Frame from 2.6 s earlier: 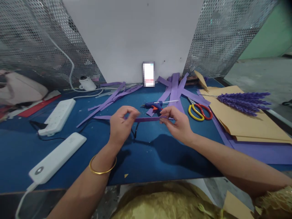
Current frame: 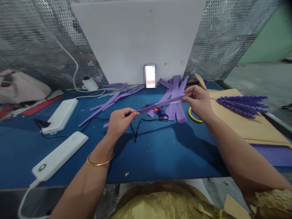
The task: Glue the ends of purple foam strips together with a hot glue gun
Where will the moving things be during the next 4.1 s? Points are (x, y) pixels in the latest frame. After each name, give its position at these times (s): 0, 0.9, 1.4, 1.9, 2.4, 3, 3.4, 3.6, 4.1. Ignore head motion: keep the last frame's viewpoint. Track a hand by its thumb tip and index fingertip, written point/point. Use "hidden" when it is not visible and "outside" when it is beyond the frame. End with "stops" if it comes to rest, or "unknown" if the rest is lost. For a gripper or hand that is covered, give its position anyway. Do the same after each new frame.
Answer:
folded purple foam strip: (147, 109) (162, 100) (151, 102) (132, 115) (126, 105) (134, 105) (132, 104) stops
left hand: (139, 113)/(137, 117) (131, 109)/(131, 111) (123, 100)/(125, 102) (151, 116)/(152, 123) (147, 114)/(145, 114) (150, 116)/(147, 118) (146, 112)/(145, 115) stops
right hand: (182, 98)/(185, 94) (201, 91)/(205, 87) (177, 101)/(182, 99) (158, 120)/(161, 118) (157, 124)/(157, 120) (155, 128)/(150, 125) (164, 112)/(166, 111) (160, 111)/(165, 114) (158, 111)/(163, 115)

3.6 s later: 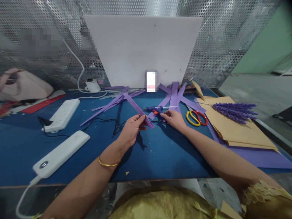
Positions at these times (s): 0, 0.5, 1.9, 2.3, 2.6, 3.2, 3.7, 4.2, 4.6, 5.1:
folded purple foam strip: (135, 106) (134, 105) (128, 103) (127, 103) (127, 104) (128, 103) (128, 103) (127, 102) (126, 102) (124, 102)
blue hot glue gun: (157, 111) (157, 111) (167, 112) (163, 122) (161, 125) (159, 127) stops
left hand: (149, 115)/(147, 118) (148, 114)/(147, 117) (141, 110)/(140, 112) (139, 109)/(137, 111) (138, 108)/(135, 110) (140, 109)/(137, 110) (139, 109)/(136, 110) (138, 108)/(135, 110) (136, 107)/(134, 109) (134, 106)/(132, 107)
right hand: (160, 114)/(164, 117) (158, 114)/(163, 118) (161, 120)/(160, 119) (159, 128)/(159, 127) (157, 131)/(160, 129) stops

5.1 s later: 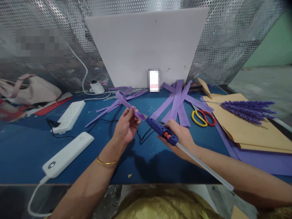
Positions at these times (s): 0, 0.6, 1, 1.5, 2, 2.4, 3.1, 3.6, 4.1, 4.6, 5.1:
folded purple foam strip: (125, 103) (124, 103) (123, 102) (122, 102) (122, 102) (121, 101) (125, 112) (124, 122) (126, 123) stops
blue hot glue gun: (163, 131) (163, 130) (162, 130) (173, 111) (172, 108) (163, 109) (156, 106) stops
left hand: (135, 107)/(134, 108) (133, 107)/(131, 108) (132, 105)/(131, 107) (130, 105)/(130, 107) (130, 104)/(129, 106) (132, 105)/(130, 107) (144, 114)/(139, 114) (154, 119)/(152, 120) (153, 123)/(150, 118) (151, 123)/(152, 123) (152, 125)/(153, 125)
right hand: (158, 134)/(162, 132) (159, 134)/(163, 131) (159, 134)/(163, 131) (171, 111)/(168, 117) (169, 113)/(170, 112) (160, 112)/(162, 111) (155, 119)/(160, 115) (161, 116)/(165, 117) (160, 119)/(166, 117) (158, 121)/(164, 114) (157, 123)/(161, 116)

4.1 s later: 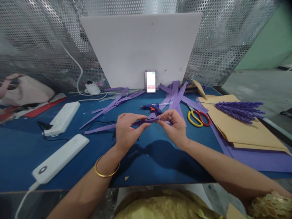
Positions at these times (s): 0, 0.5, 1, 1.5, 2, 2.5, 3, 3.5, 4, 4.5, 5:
left hand: (150, 124)/(147, 119) (149, 124)/(149, 124) (149, 126)/(150, 126) (148, 125)/(149, 126) (147, 125)/(148, 125) (147, 124)/(148, 125) (150, 126)/(151, 127) (150, 125)/(150, 128) (148, 124)/(149, 127) (148, 124)/(149, 126) (147, 123)/(148, 124)
right hand: (157, 120)/(163, 118) (155, 122)/(161, 115) (154, 124)/(158, 117) (155, 122)/(159, 113) (157, 119)/(160, 114) (157, 117)/(157, 119) (152, 124)/(153, 125) (156, 120)/(158, 122) (159, 117)/(160, 119) (159, 117)/(159, 119) (166, 108)/(164, 112)

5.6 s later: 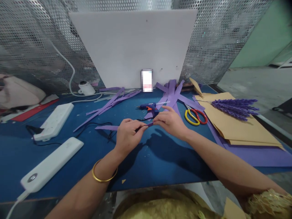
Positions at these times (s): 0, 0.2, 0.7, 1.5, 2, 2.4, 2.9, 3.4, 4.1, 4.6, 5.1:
folded purple foam strip: (131, 128) (130, 127) (129, 127) (131, 130) (129, 134) (126, 133) (127, 137) stops
right hand: (154, 121)/(154, 125) (158, 117)/(158, 121) (162, 114)/(162, 117) (148, 126)/(150, 126) (160, 111)/(164, 115) (164, 105)/(161, 114) (156, 114)/(158, 120) (168, 103)/(164, 109) (156, 114)/(159, 119) (163, 105)/(165, 114) (148, 125)/(148, 126)

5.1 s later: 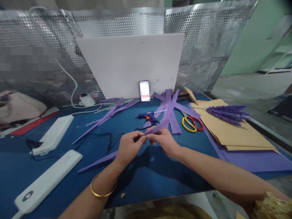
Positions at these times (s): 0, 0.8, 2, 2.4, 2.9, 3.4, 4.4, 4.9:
folded purple foam strip: (127, 148) (126, 148) (126, 147) (126, 146) (126, 147) (125, 146) (135, 143) (152, 121)
left hand: (146, 135)/(146, 141) (145, 134)/(144, 140) (147, 143)/(150, 147) (147, 139)/(149, 141) (149, 138)/(148, 141) (147, 135)/(145, 139) (148, 137)/(148, 141) (131, 127)/(129, 130)
right hand: (146, 134)/(147, 135) (167, 111)/(167, 115) (151, 140)/(154, 142) (157, 122)/(161, 128) (155, 135)/(159, 139) (160, 128)/(162, 132) (153, 136)/(158, 139) (178, 115)/(183, 120)

